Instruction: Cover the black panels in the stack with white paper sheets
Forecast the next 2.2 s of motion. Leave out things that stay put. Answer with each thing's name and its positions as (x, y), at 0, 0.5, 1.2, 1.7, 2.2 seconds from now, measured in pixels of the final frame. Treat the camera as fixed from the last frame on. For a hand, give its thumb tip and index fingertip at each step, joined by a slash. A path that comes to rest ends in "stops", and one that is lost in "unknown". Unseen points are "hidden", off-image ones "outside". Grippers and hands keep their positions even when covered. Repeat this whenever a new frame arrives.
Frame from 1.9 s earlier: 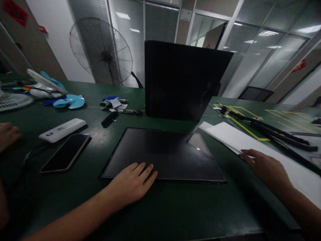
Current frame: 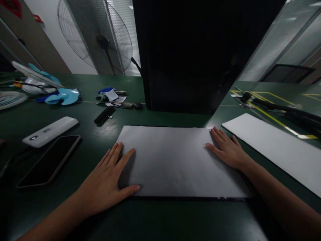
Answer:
translucent white sheet: (276, 146) (299, 159) (227, 164) (177, 165) (170, 161)
left hand: (135, 186)/(133, 151) (136, 186)/(131, 151) (122, 162)/(127, 148) (110, 145)/(118, 142) (108, 147)/(117, 139)
right hand: (209, 144)/(210, 129) (274, 161)/(271, 153) (210, 188)/(194, 173) (170, 207)/(157, 193) (137, 192)/(140, 166)

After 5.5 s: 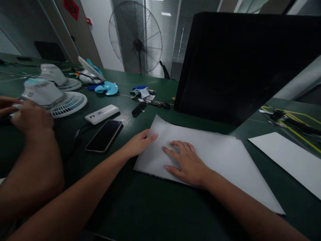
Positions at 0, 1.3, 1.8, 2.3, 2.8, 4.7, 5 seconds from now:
translucent white sheet: (198, 159) (195, 158) (198, 157) (192, 156) (191, 157) (191, 157) hidden
opaque white sheet: (291, 157) (291, 157) (291, 157) (291, 157) (291, 157) (204, 153) (206, 154)
left hand: (157, 138)/(157, 134) (158, 142)/(159, 133) (160, 144)/(160, 134) (163, 149)/(159, 133) (163, 149)/(159, 133) unknown

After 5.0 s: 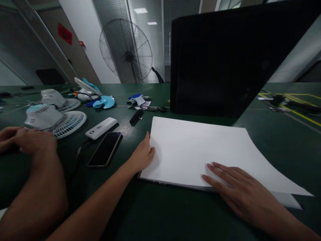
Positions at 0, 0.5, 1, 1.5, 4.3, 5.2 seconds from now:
black flat panel: (203, 161) (203, 161) (203, 161) (203, 161) outside outside
opaque white sheet: (206, 153) (206, 157) (196, 156) (193, 156) outside hidden
left hand: (154, 148)/(151, 132) (156, 149)/(158, 138) (158, 148)/(157, 138) (158, 149)/(157, 138) outside outside
right hand: (223, 190)/(204, 177) (219, 192)/(204, 180) (222, 196)/(205, 176) (267, 204)/(267, 174) unknown

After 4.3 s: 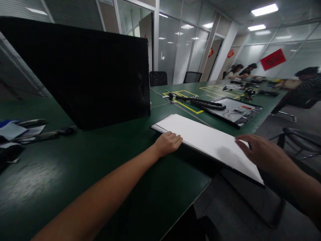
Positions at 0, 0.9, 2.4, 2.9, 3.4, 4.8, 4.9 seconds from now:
black flat panel: (201, 142) (199, 136) (148, 168) (109, 178) (106, 175) stops
translucent white sheet: hidden hidden hidden hidden (161, 153) (108, 173) (108, 173)
opaque white sheet: (201, 138) hidden hidden hidden (166, 129) (187, 128) (184, 123)
left hand: (179, 141)/(181, 140) (183, 135)/(183, 134) (117, 203)/(128, 186) outside/(80, 216) outside/(79, 213) (65, 215)/(62, 189) (64, 216)/(61, 189)

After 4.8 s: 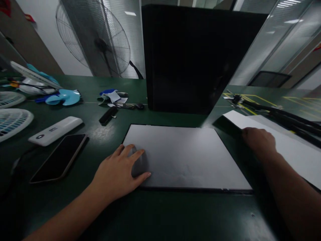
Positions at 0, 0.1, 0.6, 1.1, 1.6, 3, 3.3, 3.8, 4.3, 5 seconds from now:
translucent white sheet: hidden hidden hidden hidden hidden (230, 156) (180, 153) (176, 155) stops
opaque white sheet: (281, 147) (285, 140) (191, 155) (178, 157) (175, 156) stops
translucent white sheet: hidden hidden (270, 135) (270, 135) (270, 135) (270, 135) (270, 135) (270, 135) (270, 135) (285, 150)
left hand: (148, 171)/(144, 150) (148, 172)/(144, 150) (133, 155)/(136, 148) (127, 140)/(126, 152) (129, 154)/(132, 142) (131, 152)/(133, 140) (132, 150)/(125, 135) (129, 146)/(129, 136) (128, 144)/(132, 137) (128, 145)/(132, 137)
right hand: (243, 129)/(245, 134) (244, 128)/(247, 132) (173, 182)/(165, 170) (167, 188)/(155, 176) (201, 139)/(197, 129) (195, 153)/(196, 152) (165, 192)/(158, 178) (168, 191)/(160, 164) (182, 164)/(174, 146) (247, 135)/(247, 136)

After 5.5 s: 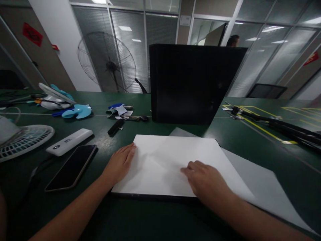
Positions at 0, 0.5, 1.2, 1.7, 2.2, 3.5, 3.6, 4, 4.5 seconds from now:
black flat panel: (178, 165) (178, 165) (178, 165) (178, 165) (178, 165) (181, 161) (182, 161) (184, 164) (285, 191)
opaque white sheet: (176, 164) (176, 164) (176, 164) (176, 164) (176, 164) (181, 160) (182, 160) (184, 163) (287, 189)
translucent white sheet: (231, 173) (186, 163) (183, 162) (173, 163) (175, 162) (200, 156) (202, 158) (202, 163) outside
left hand: (133, 151)/(137, 147) (138, 157)/(133, 142) (136, 159)/(141, 148) (140, 161)/(141, 149) (141, 161)/(142, 148) (155, 186)/(160, 184) (155, 186)/(161, 185) (157, 191)/(165, 189) (236, 177)/(232, 175)
right hand: (194, 175)/(183, 170) (177, 209)/(165, 183) (182, 180)/(179, 159) (179, 209)/(169, 171) (176, 203)/(168, 185) (185, 199)/(178, 189) (191, 197)/(180, 185) (263, 210)/(242, 195) outside

